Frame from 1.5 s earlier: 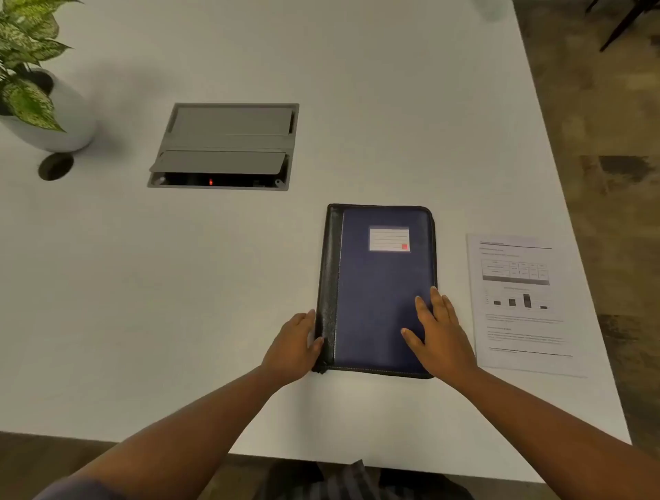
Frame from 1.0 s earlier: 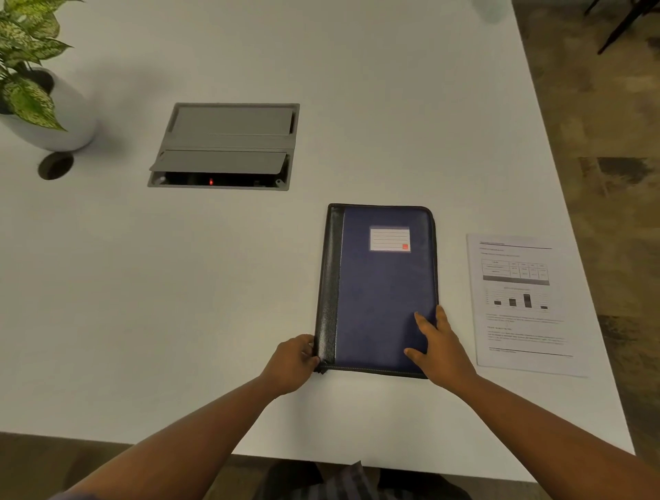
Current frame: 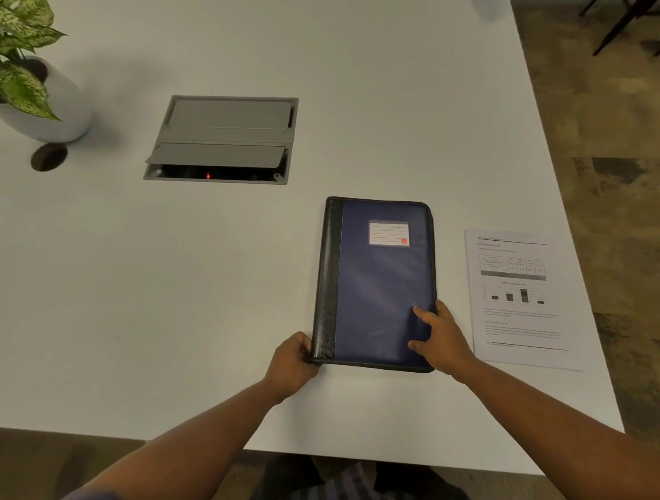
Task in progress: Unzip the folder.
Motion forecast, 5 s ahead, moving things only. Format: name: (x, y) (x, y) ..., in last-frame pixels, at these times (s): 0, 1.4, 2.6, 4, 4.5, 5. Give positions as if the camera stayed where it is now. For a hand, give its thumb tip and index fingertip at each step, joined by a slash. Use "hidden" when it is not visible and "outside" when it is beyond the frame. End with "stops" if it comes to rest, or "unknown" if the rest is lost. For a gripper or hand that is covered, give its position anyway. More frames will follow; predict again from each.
navy blue zip folder: (375, 283) (375, 283) (375, 271) (377, 261) stops
left hand: (313, 372)/(308, 358) (304, 369)/(305, 358) (342, 203)/(336, 190) (345, 211)/(338, 199) (342, 205)/(337, 199) (343, 206)/(337, 198)
right hand: (407, 341)/(419, 306) (406, 344)/(416, 307) (367, 197)/(371, 207) (351, 213)/(349, 200) stops

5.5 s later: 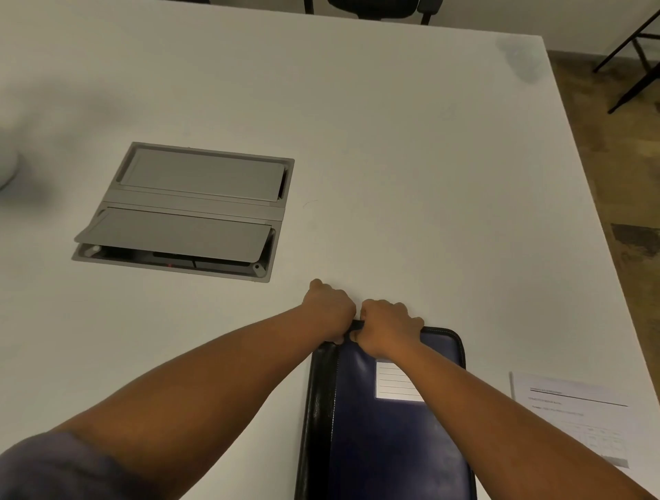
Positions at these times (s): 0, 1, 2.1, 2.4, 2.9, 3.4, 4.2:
left hand: (341, 334)/(335, 319) (329, 331)/(330, 314) (330, 324)/(324, 319) (337, 320)/(329, 314) (344, 316)/(339, 315) (331, 329)/(334, 329) (330, 332)/(333, 330)
right hand: (351, 332)/(363, 320) (353, 331)/(363, 320) (350, 333)/(360, 324) (347, 330)/(357, 326) (339, 318)/(350, 333) (347, 322)/(352, 325) (385, 323)/(388, 318)

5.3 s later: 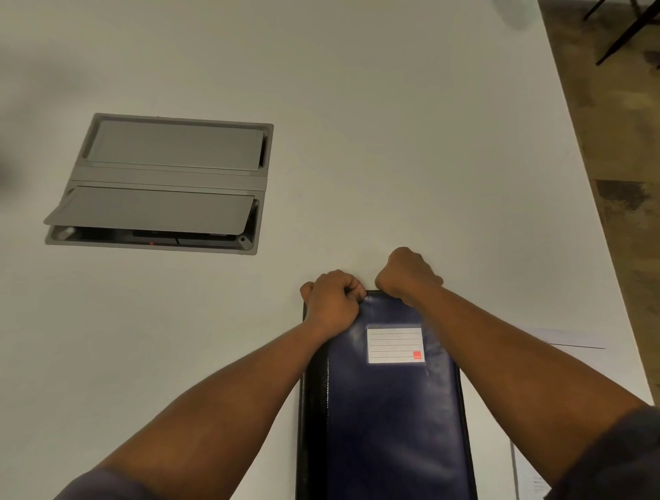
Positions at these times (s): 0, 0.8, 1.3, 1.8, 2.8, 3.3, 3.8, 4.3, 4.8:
navy blue zip folder: (384, 390) (388, 397) (386, 405) (387, 405) (388, 410) (387, 410) (386, 412) (385, 428) (388, 431)
left hand: (348, 293)/(362, 300) (384, 289)/(384, 297) (439, 294)/(443, 303) (440, 294)/(449, 302) (438, 293)/(444, 300) (438, 293)/(444, 301) (438, 293)/(445, 302) (464, 363)/(465, 329) (458, 436)/(468, 429)
right hand: (393, 285)/(393, 277) (458, 303)/(445, 302) (456, 307)/(448, 305) (469, 323)/(460, 321) (467, 338)/(457, 336) (468, 361)/(460, 363) (484, 427)/(465, 425) (479, 443)/(466, 440) (485, 452)/(471, 449)

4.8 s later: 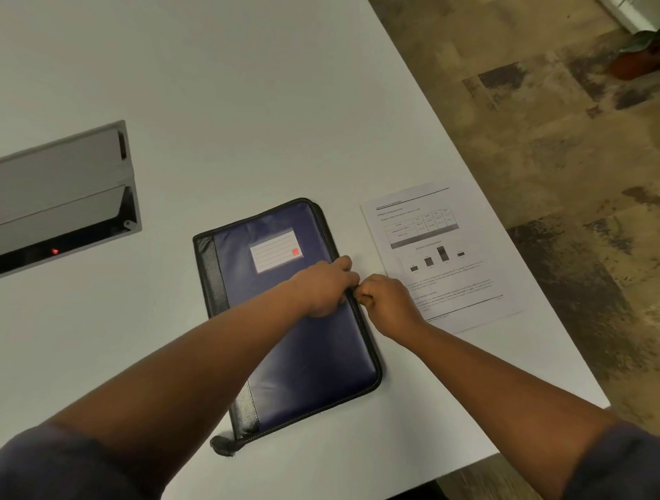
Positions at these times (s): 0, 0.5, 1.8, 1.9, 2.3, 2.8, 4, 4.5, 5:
left hand: (340, 295)/(350, 289) (341, 292)/(347, 292) (365, 400)/(380, 355) (368, 401)/(382, 356) (367, 396)/(382, 354) (358, 390)/(359, 355) (333, 410)/(340, 423) (301, 430)/(309, 444) (252, 450)/(258, 458)
right hand: (366, 298)/(356, 302) (383, 325)/(376, 333) (385, 385)/(383, 390) (382, 390)/(378, 391) (342, 418)/(340, 414) (349, 415)/(347, 425) (354, 375)/(360, 374) (354, 373)/(360, 367) (356, 370)/(362, 364)

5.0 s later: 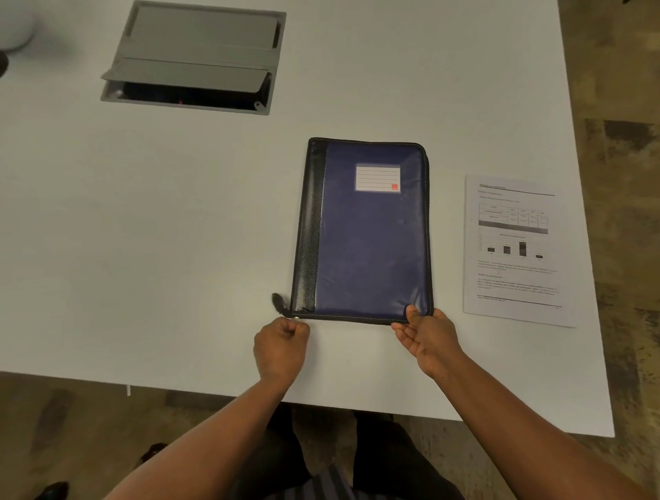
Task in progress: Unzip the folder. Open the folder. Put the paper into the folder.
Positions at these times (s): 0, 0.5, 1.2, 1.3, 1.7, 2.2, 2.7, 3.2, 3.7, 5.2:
navy blue zip folder: (363, 229) (364, 227) (364, 229) (364, 229) (363, 229) (377, 235) (364, 232) (302, 227) (306, 234) (313, 234)
left hand: (299, 325)/(302, 333) (283, 324)/(284, 330) (294, 280)/(284, 265) (298, 264)/(287, 248) (315, 247)/(308, 239) (325, 251)/(319, 240) (331, 162)/(324, 163) (209, 168)/(226, 152) (204, 202)/(171, 175) (483, 277)/(488, 229)
right hand: (409, 305)/(412, 305) (409, 303)/(412, 304) (411, 288)/(433, 288) (410, 274)/(431, 270) (406, 262)/(422, 259) (426, 261)/(440, 270) (347, 208)/(359, 208) (298, 221)/(309, 194) (373, 260)/(407, 234) (547, 264)/(582, 262)

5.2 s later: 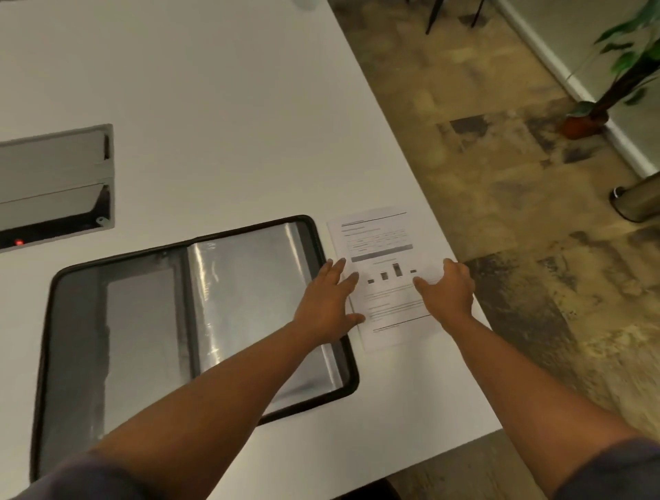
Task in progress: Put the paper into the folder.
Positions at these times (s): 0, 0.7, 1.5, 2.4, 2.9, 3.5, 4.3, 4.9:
printed paper sheet with chart: (389, 275) (393, 274) (361, 245) (219, 190) (256, 160) (252, 156) (241, 133) (227, 136)
left hand: (364, 316)/(354, 268) (371, 322)/(363, 271) (318, 253)/(314, 244) (164, 193)/(172, 190) (190, 234)/(198, 229) (232, 245)/(225, 237) (228, 243)/(234, 233) (227, 240)/(231, 240)
right hand: (416, 279)/(444, 265) (424, 272)/(432, 269) (404, 245)/(396, 238) (256, 191)/(251, 184) (284, 173)/(279, 167) (276, 176)/(274, 169) (263, 167)/(263, 158) (253, 171)/(247, 156)

